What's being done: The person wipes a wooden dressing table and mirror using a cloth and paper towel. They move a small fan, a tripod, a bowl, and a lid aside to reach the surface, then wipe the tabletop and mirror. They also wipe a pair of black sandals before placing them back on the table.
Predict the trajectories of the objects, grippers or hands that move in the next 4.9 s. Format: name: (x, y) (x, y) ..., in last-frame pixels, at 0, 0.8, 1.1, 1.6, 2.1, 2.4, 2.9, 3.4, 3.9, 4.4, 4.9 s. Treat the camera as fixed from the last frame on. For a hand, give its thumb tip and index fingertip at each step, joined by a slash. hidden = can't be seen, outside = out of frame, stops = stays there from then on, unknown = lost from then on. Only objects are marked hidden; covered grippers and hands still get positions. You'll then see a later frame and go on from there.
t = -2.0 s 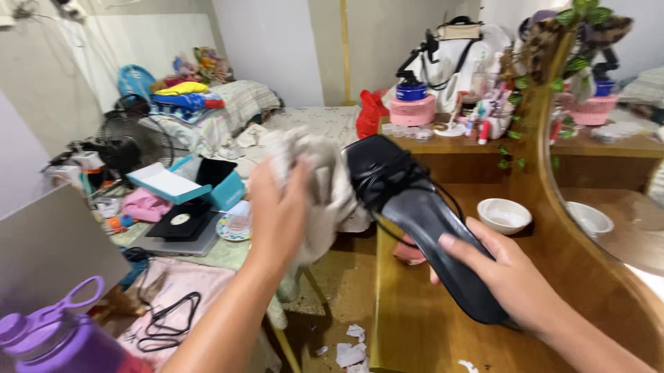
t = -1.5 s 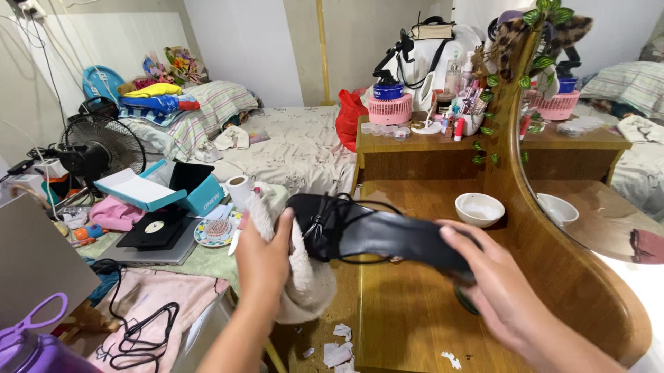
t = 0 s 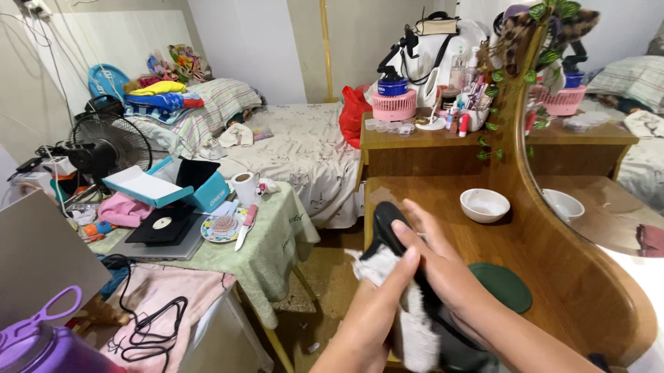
white cloth: (403, 306) (399, 255) (314, 309) (306, 324) (377, 326) (404, 307) (451, 268) (333, 200) (368, 182) (290, 191) (358, 158)
black strappy sandal: (420, 285) (420, 310) (415, 295) (407, 287) (426, 305) stops
black strappy sandal: (599, 363) (599, 363) outside outside outside outside (506, 328) (401, 283) (418, 300) (413, 261) (415, 256)
left hand: (402, 246)/(410, 240) (390, 289)/(391, 251) (315, 325)/(311, 294) (308, 355)/(301, 320) (372, 310)/(374, 291) (400, 291)/(406, 281) (461, 240)/(461, 233) (352, 193)/(343, 188) (383, 202)/(366, 171) (263, 155)/(278, 160) (374, 176)/(347, 150)
right hand: (403, 224)/(397, 210) (424, 270)/(412, 275) (424, 283)/(422, 273) (413, 269)/(413, 254) outside/(588, 351) outside (524, 235)/(523, 252) (408, 238)/(374, 266) (411, 232)/(372, 273) (426, 203)/(371, 233) (413, 164)/(369, 197)

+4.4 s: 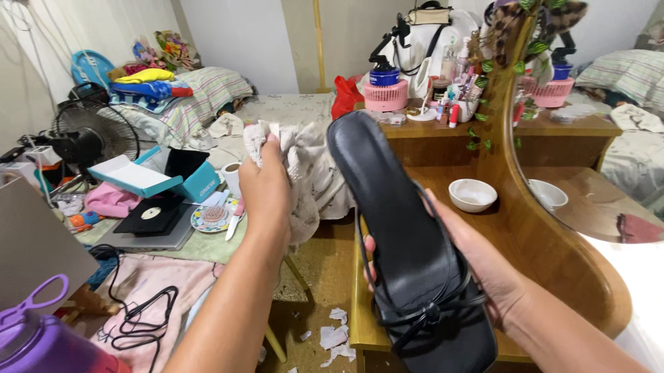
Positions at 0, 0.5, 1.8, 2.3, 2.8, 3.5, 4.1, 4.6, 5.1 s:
white cloth: (296, 176) (362, 146) (333, 280) (355, 333) (391, 354) (411, 363) (394, 363) (413, 337) (415, 291)
black strappy sandal: (407, 243) (406, 244) (431, 170) (360, 242) (417, 274) (433, 283) (455, 279) stops
round dark green lid: (486, 279) (486, 279) (486, 279) (486, 279) (486, 279) (486, 279) (502, 295) (514, 312) (524, 308)
left hand: (271, 140)/(285, 146) (375, 163)/(351, 138) (353, 287)/(328, 245) (343, 287)/(350, 280) (391, 312)/(388, 309) (407, 327)/(395, 332) (396, 334)/(387, 341) (408, 309)/(406, 309) (405, 262)/(406, 257)
right hand: (424, 191)/(370, 217) (413, 153)/(369, 182) (478, 118)/(413, 138) (410, 248)/(400, 256) (498, 329)/(495, 337) (487, 344)/(487, 323) (503, 353)/(487, 316) outside/(483, 318) (502, 342)/(496, 320)

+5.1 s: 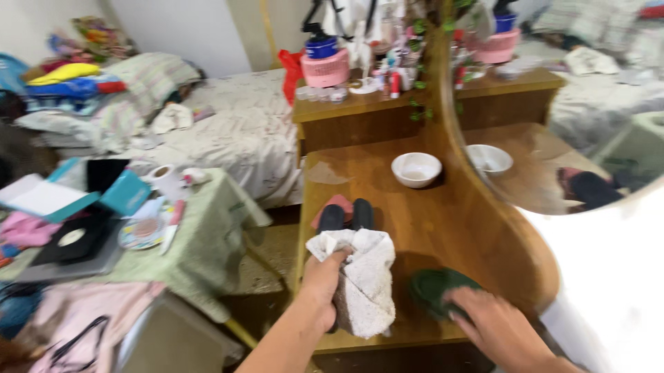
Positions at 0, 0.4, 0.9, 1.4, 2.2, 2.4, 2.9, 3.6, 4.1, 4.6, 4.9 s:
white cloth: (360, 278) (394, 238) (397, 209) (503, 344) (418, 322) (471, 345) (440, 309) (519, 261) (527, 266) (511, 254) (522, 263)
round dark green lid: (444, 292) (496, 216) (475, 164) (510, 186) (471, 253) (453, 264) (491, 244) stops
left hand: (347, 249)/(349, 244) (409, 221)/(386, 221) (426, 228)/(420, 198) (528, 371)/(541, 363) (439, 364)/(448, 324) outside/(510, 365) (447, 327)/(459, 303) (538, 261)/(498, 232) (551, 261)/(512, 221) (539, 238)/(494, 209) (556, 265)/(519, 225)
right hand: (451, 315)/(445, 293) (509, 212)/(509, 208) (481, 159)/(481, 154) (517, 187)/(516, 179) (479, 248)/(467, 250) (477, 259)/(473, 260) (532, 305)/(511, 246) (597, 244)/(539, 250) (585, 252)/(566, 237) (598, 242)/(568, 233) (594, 239)/(562, 235)

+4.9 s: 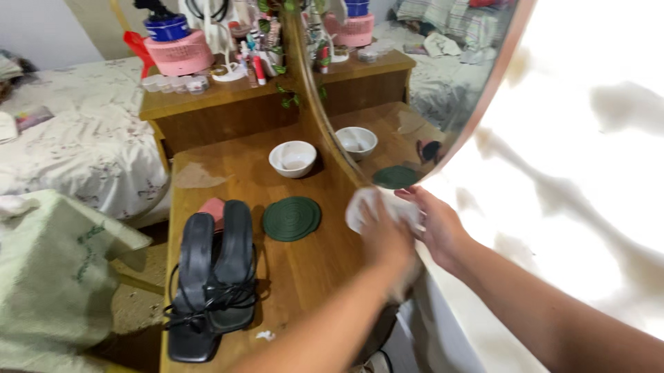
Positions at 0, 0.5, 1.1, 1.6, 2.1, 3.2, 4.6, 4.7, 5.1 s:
white cloth: (382, 220) (382, 224) (393, 262) (427, 39) outside outside (408, 32) outside (408, 62)
left hand: (405, 215)/(375, 187) (398, 212)/(366, 191) (373, 235)/(386, 237) (433, 44)/(415, 11) outside outside outside outside (437, 35)/(411, 8)
right hand: (420, 188)/(404, 189) (416, 190)/(399, 193) (398, 204)/(380, 197) outside/(466, 32) outside outside outside outside outside

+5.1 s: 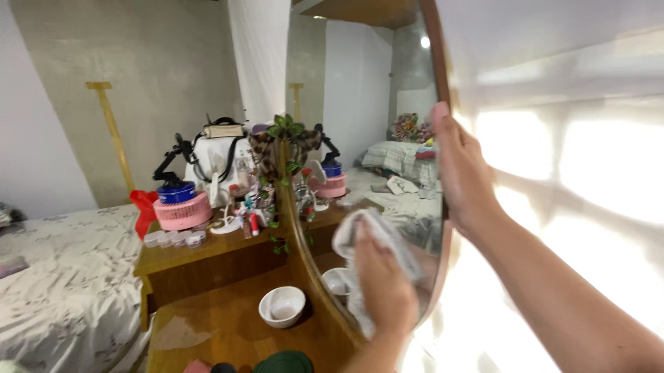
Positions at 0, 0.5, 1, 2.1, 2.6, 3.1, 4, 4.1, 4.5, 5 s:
white cloth: (365, 254) (388, 251) (396, 224) (338, 207) (403, 178) (408, 184) (420, 27) (397, 7) (361, 147) (349, 34)
left hand: (382, 241)/(364, 215) (420, 255)/(400, 212) (414, 237)/(417, 181) (317, 169)/(307, 177) (405, 178)/(393, 162) (435, 213)/(432, 175) (425, 35)/outside (401, 22)/outside (358, 131)/(339, 125) (361, 29)/outside
right hand: (442, 107)/(427, 122) (445, 101)/(436, 116) (452, 108)/(427, 124) (441, 103)/(420, 124) (449, 103)/(416, 131) (458, 103)/(425, 127) (453, 79)/(434, 107) (455, 80)/(437, 100) (428, 59)/(429, 85) outside

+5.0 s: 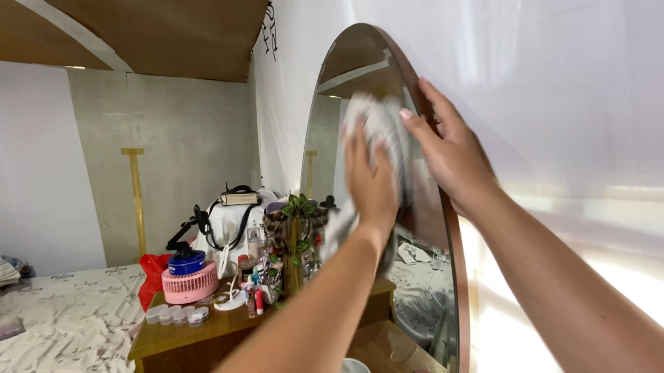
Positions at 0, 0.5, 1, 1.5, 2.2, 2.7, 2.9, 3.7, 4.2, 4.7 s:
white cloth: (368, 145) (358, 121) (343, 92) (331, 94) (332, 103) (313, 245) (329, 257) (338, 306) (328, 234) (368, 348)
left hand: (380, 144)/(363, 117) (364, 117)/(357, 85) (335, 84)/(331, 63) (321, 74)/(321, 61) (352, 63)/(346, 47) (298, 221)/(296, 222) (330, 253)/(319, 250) (342, 288)/(341, 283) (340, 212)/(328, 199) (377, 289)/(353, 270)
right hand: (404, 115)/(424, 80) (401, 124)/(411, 90) (395, 134)/(404, 97) (394, 137)/(402, 100) (394, 136)/(405, 102) (394, 136)/(404, 100) (395, 133)/(404, 97) (404, 138)/(413, 101) (422, 140)/(432, 103) (430, 125)/(437, 103)

